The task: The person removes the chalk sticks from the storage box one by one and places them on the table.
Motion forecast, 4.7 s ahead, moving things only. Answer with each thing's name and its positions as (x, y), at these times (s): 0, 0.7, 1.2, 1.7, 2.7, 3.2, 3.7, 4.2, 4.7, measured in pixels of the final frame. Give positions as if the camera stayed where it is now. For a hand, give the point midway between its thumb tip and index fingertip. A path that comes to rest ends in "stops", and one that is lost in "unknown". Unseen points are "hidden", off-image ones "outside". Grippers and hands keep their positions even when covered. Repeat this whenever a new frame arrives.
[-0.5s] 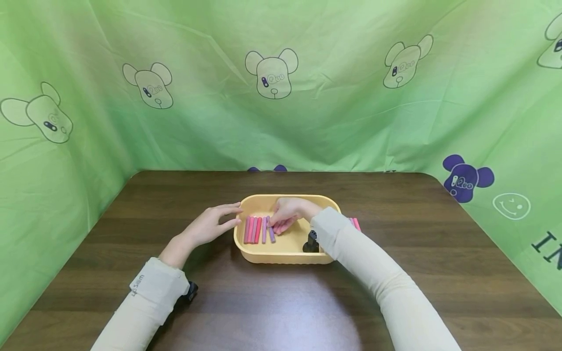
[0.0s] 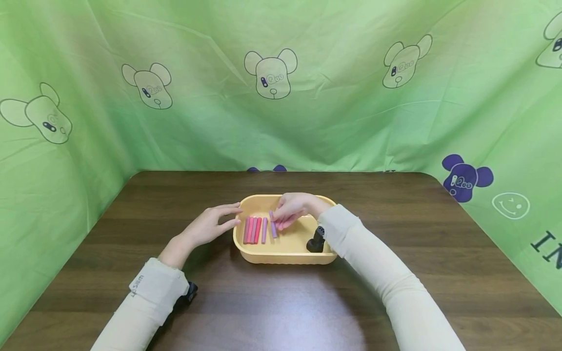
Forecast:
purple chalk stick: (273, 225) (282, 218) (288, 215) (295, 214) (312, 211) (321, 209) (337, 209) (351, 212) (361, 219)
right hand: (288, 222) (297, 215) (304, 213) (310, 211) (327, 209) (338, 209) (354, 208) (367, 211) (378, 218)

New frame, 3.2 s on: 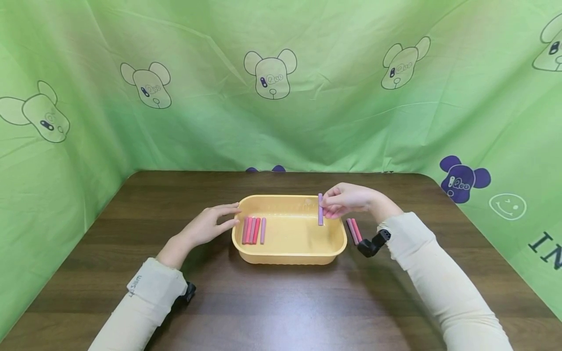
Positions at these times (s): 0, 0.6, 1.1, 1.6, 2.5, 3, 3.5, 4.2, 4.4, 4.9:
purple chalk stick: (321, 210) (336, 209) (349, 212) (360, 220) (366, 229) (362, 230) stops
right hand: (337, 209) (353, 209) (366, 212) (377, 218) (384, 227) (379, 227) (377, 229) (368, 219) (360, 212) (330, 201)

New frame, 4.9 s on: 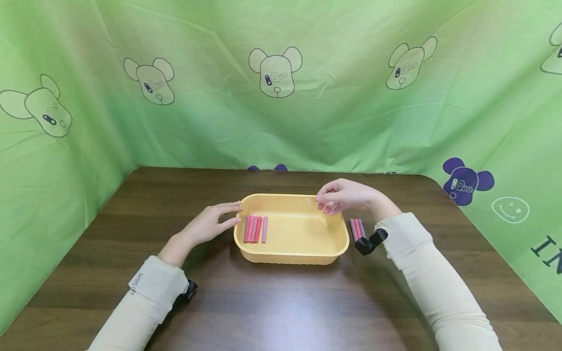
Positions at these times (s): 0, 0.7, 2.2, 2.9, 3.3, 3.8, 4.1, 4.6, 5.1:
light pinkish-lilac chalk stick: (264, 230) (264, 230) (264, 230) (265, 230) (268, 230) (267, 227) (270, 221) (278, 215) (285, 215)
right hand: (333, 201) (301, 204) (283, 226) (280, 225) (281, 226) (282, 223) (284, 216) (292, 210) (299, 210)

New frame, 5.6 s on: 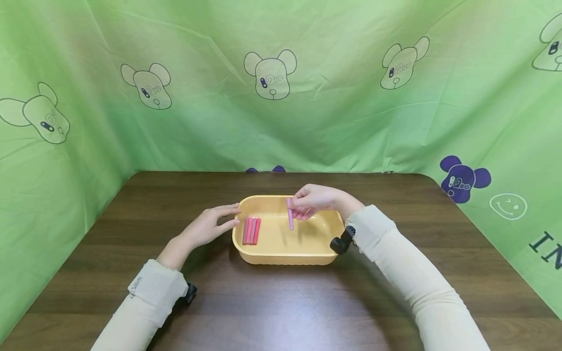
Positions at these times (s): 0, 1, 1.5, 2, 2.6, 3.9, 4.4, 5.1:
light pinkish-lilac chalk stick: (291, 214) (308, 212) (320, 210) (331, 210) (348, 210) (369, 226) (368, 228) (366, 231)
right hand: (304, 211) (322, 208) (335, 208) (347, 207) (364, 207) (386, 221) (383, 224) (381, 227)

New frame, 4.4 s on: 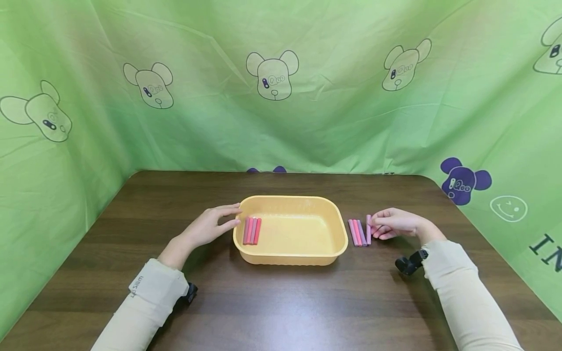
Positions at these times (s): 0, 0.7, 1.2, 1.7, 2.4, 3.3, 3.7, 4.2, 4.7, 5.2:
right hand: (384, 225) (382, 228) (381, 229) (377, 218) (340, 201) (298, 207) (287, 212) (279, 223) (278, 227) (274, 227)

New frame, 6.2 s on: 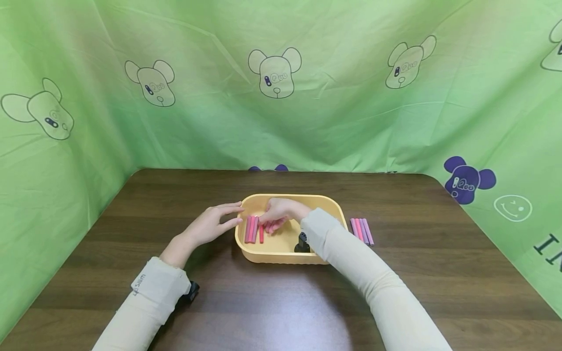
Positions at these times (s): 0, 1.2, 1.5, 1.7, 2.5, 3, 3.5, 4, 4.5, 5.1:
coral red chalk stick: (262, 230) (268, 216) (273, 211) (277, 208) (291, 203) (304, 202) (317, 202) (329, 202) (343, 203) (360, 207)
right hand: (275, 226) (284, 211) (289, 207) (293, 205) (308, 199) (322, 197) (335, 199) (346, 198) (359, 199) (376, 204)

